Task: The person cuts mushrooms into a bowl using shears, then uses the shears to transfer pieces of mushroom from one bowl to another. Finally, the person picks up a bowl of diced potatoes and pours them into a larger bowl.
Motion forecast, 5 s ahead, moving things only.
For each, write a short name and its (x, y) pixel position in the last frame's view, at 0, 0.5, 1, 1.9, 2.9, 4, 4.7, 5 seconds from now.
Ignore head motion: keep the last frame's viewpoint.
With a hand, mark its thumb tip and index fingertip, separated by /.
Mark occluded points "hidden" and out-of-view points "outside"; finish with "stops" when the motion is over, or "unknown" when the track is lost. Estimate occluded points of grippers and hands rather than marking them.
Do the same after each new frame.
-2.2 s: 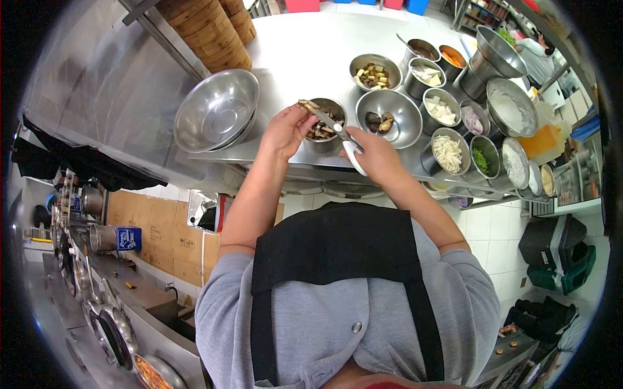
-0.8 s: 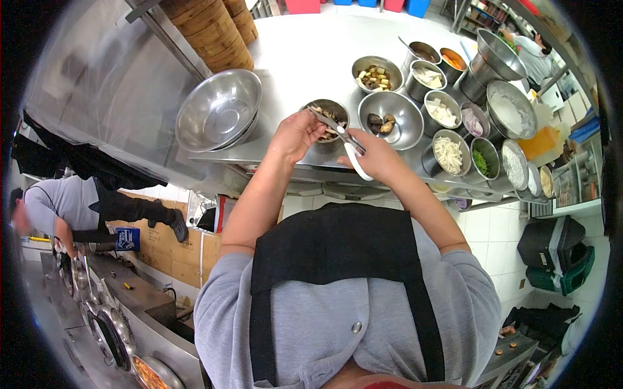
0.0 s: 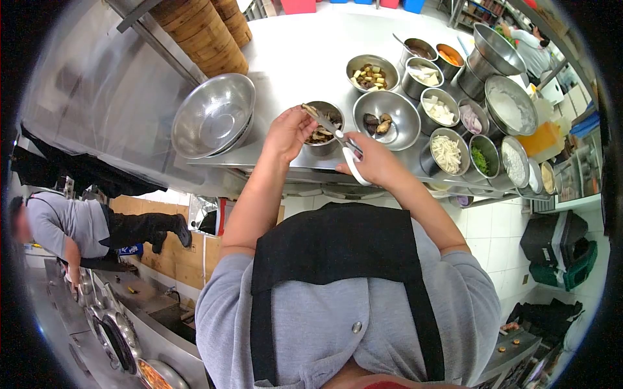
white-handled kitchen shears: (343, 140) (339, 140) (339, 141) (335, 141) (344, 140) (420, 148) (427, 150) (418, 146)
tan and brown mushroom: (384, 126) (384, 126) (384, 126) (384, 126) (384, 126) (384, 126) (392, 124) (385, 107)
left hand: (302, 109)/(307, 109) (300, 114)/(306, 113) (297, 112)/(302, 112) (294, 115)/(299, 114) (308, 122)/(307, 114) (350, 110)/(354, 103) (388, 130)/(386, 124) (379, 103)/(385, 104)
right hand: (340, 169)/(348, 138) (339, 165)/(347, 137) (338, 170)/(346, 136) (336, 162)/(341, 136) (339, 165)/(347, 140) (411, 169)/(417, 145) (423, 175)/(427, 152) (414, 171)/(418, 147)

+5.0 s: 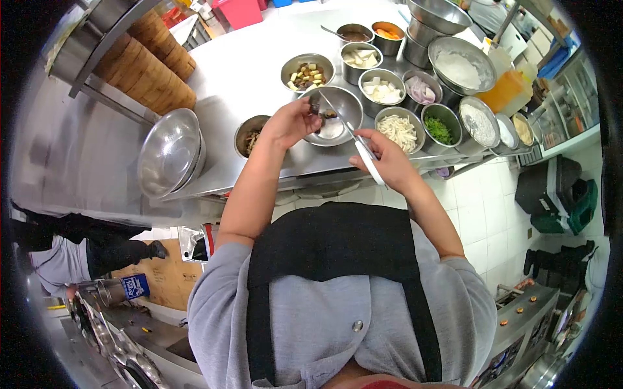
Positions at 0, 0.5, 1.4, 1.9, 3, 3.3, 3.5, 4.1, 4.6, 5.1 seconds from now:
white-handled kitchen shears: (352, 135) (294, 148) (282, 159) (280, 162) (283, 156) (282, 158) (281, 159) (279, 164) (281, 167) (286, 159)
tan and brown mushroom: (314, 105) (253, 126) (248, 137) (245, 143) (244, 133) (241, 134) (242, 136) (244, 142) (247, 145) (256, 141)
left hand: (307, 103)/(314, 101) (246, 131)/(250, 120) (246, 143)/(250, 141) (242, 147)/(248, 146) (243, 138)/(247, 136) (240, 138)/(245, 137) (242, 140)/(248, 140) (244, 148)/(249, 146) (246, 150)/(252, 150) (251, 145)/(258, 144)
right hand: (352, 162)/(354, 136) (297, 172)/(300, 145) (285, 186)/(288, 154) (283, 188)/(288, 160) (286, 180)/(290, 152) (284, 184)/(289, 155) (281, 187)/(288, 156) (280, 191)/(286, 161) (282, 195)/(288, 166) (286, 182)/(291, 159)

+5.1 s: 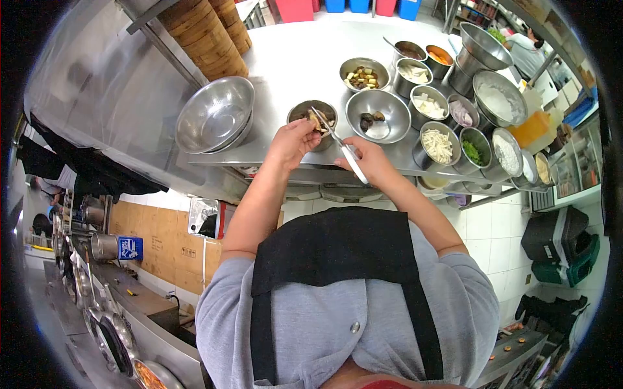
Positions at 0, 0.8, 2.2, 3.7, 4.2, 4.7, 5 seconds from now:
tan and brown mushroom: (315, 120) (303, 113) (301, 115) (300, 116) (305, 120) stops
left hand: (311, 122)/(316, 123) (301, 117)/(304, 115) (300, 116)/(304, 114) (294, 120)/(299, 122) (305, 123)/(310, 125) (302, 121)/(305, 123) (301, 122)/(305, 124)
right hand: (337, 164)/(343, 145) (331, 167)/(340, 141) (327, 172)/(335, 142) (328, 169)/(336, 142) (327, 163)/(332, 141) stops

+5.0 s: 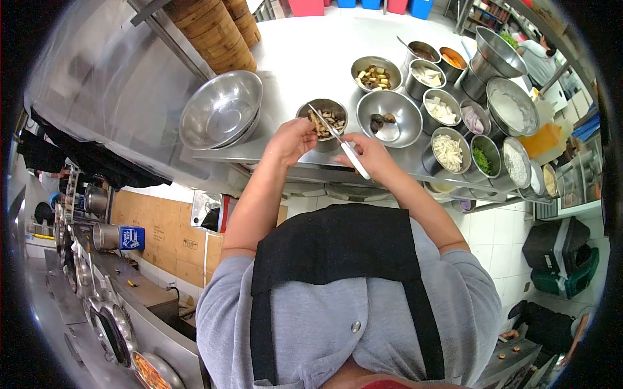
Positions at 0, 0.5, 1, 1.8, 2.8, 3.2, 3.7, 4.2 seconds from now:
left hand: (310, 122)/(315, 124) (306, 112)/(310, 113) (307, 115)/(311, 116) (299, 114)/(304, 115) (307, 116)/(312, 117) (305, 115)/(310, 117) (314, 118)/(315, 120) (304, 111)/(307, 111)

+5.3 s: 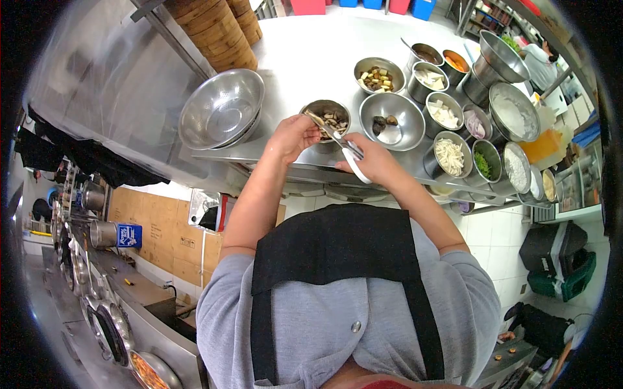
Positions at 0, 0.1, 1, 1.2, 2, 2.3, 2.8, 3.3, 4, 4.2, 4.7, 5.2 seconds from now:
white-handled kitchen shears: (342, 141) (344, 141) (351, 143) (352, 141) (350, 140) (351, 138) (353, 133) (359, 137) (374, 140) (375, 141) (417, 146) (436, 163)
tan and brown mushroom: (314, 118) (314, 118) (321, 112) (320, 113) (325, 114) (328, 116) (320, 110) (327, 100) (327, 95) (330, 100) hidden hidden
left hand: (312, 119)/(317, 121) (311, 120)/(316, 122) (315, 112)/(320, 115) (318, 114)/(323, 116) (323, 114)/(322, 108) (327, 114)/(325, 114) (318, 110)/(312, 110) (323, 94)/(312, 95) (323, 93)/(317, 94) (328, 102)/(323, 102) (332, 114)/(326, 113) (395, 122)/(397, 119)
right hand: (340, 167)/(347, 138) (341, 165)/(348, 138) (349, 168)/(356, 144) (349, 165)/(356, 142) (346, 162)/(353, 144) (345, 159)/(355, 140) (345, 150)/(352, 137) (354, 155)/(360, 140) (367, 159)/(372, 142) (367, 160)/(373, 144) (406, 163)/(412, 147) (424, 181)/(430, 163)

